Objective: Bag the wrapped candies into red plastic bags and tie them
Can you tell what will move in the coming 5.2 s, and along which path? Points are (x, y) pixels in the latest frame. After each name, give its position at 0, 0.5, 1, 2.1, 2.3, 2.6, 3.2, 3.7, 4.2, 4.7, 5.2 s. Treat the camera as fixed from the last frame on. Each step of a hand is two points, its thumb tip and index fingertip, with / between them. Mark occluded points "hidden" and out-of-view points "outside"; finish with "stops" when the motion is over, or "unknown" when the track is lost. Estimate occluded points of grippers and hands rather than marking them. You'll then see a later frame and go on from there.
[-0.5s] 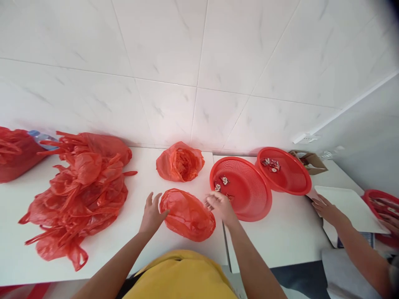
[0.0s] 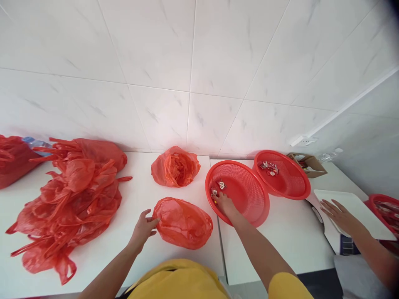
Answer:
red plastic bag: (183, 223) (185, 219) (184, 218) (182, 227) (180, 228) (174, 229) (173, 227) (176, 234) (174, 236) (171, 236) (170, 234)
handful of wrapped candies: (218, 191) (219, 187) (218, 189) (180, 232) (178, 233) (172, 232) hidden hidden hidden hidden hidden
left hand: (160, 215)/(151, 210) (161, 213)/(153, 209) (161, 215)/(153, 212) (157, 218)/(152, 213) (158, 218)/(158, 212) (155, 219)/(152, 213) (137, 218)/(134, 219) (135, 216)/(138, 220) (139, 220)/(136, 228) (132, 243)/(137, 216) (159, 236)/(164, 219)
right hand: (217, 205)/(213, 197) (224, 186)/(222, 186) (217, 188)/(214, 186) (203, 241)/(207, 224) (202, 232)/(205, 215) (199, 224)/(207, 209) (214, 216)/(214, 217) (217, 220)/(217, 220) (217, 216)/(215, 215) (205, 229)/(212, 208) (184, 219)/(182, 212)

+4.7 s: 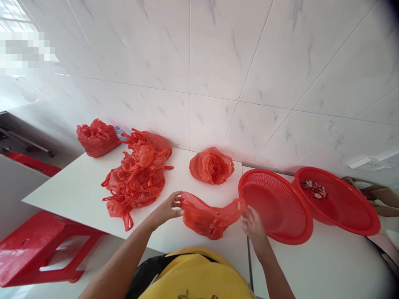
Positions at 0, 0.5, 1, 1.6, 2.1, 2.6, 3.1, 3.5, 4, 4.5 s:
red plastic bag: (210, 218) (208, 217) (217, 219) (212, 228) (213, 224) (216, 224) (214, 230) (209, 217) (201, 226) (134, 167)
left hand: (184, 210)/(185, 193) (201, 214)/(203, 203) (205, 199)/(211, 203) (224, 216)/(219, 213) (214, 198)/(223, 209) (220, 218)/(222, 215) (212, 223)/(222, 217) (183, 216)/(187, 220) (198, 238)/(206, 222) (136, 176)/(140, 168)
right hand: (242, 221)/(247, 205) (222, 207)/(218, 202) (246, 202)/(235, 204) (213, 207)/(212, 212) (219, 208)/(214, 209) (219, 214)/(216, 209) (221, 216)/(220, 212) (230, 217)/(233, 215) unknown

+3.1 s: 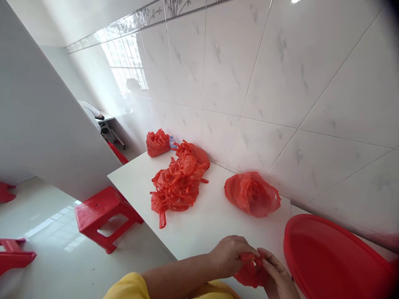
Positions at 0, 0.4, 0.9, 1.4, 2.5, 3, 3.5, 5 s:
red plastic bag: (251, 271) (242, 252) (230, 257) (184, 172) (199, 160) (199, 160) (199, 160) hidden
red plastic bag: hidden hidden hidden hidden hidden (260, 196) (280, 195) (239, 221)
left hand: (249, 261)/(263, 260) (213, 237)/(216, 243) (226, 270)/(237, 256) (183, 181)/(186, 174) (251, 199)/(260, 195) (258, 210)/(259, 195) (266, 185)/(271, 189) (222, 200)/(217, 202)
right hand: (263, 258)/(259, 251) (269, 265)/(274, 265) unknown

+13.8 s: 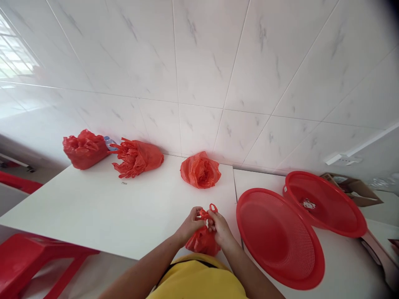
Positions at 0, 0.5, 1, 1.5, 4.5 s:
red plastic mesh basket: (280, 238) (280, 238) (280, 238) (280, 238) (308, 223)
red plastic mesh basket: (325, 203) (325, 203) (325, 203) (325, 203) (387, 185)
handful of wrapped candies: (309, 204) (309, 204) (309, 204) (309, 204) (349, 183)
left hand: (208, 220)/(205, 211) (203, 207)/(207, 219) (206, 216)/(203, 216) (188, 223)/(187, 222) (274, 225)/(273, 230)
right hand: (208, 209)/(209, 217) (212, 212)/(204, 217) (210, 216)/(207, 216) (225, 215)/(227, 212) (375, 222)/(377, 222)

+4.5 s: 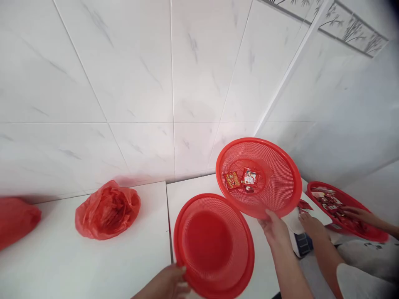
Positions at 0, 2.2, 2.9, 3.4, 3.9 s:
red plastic bag: hidden hidden (102, 256) (101, 289) outside
red plastic mesh basket: (214, 245) (165, 244) stops
red plastic mesh basket: (259, 177) (103, 258) stops
handful of wrapped candies: (243, 179) hidden outside stops
left hand: (189, 262)/(195, 263) (105, 239)/(111, 225) (108, 230)/(115, 220) (83, 290)/(88, 289) outside
right hand: (264, 208)/(266, 206) (117, 277)/(125, 262) (109, 279)/(118, 260) (134, 277)/(141, 261) outside/(133, 272)

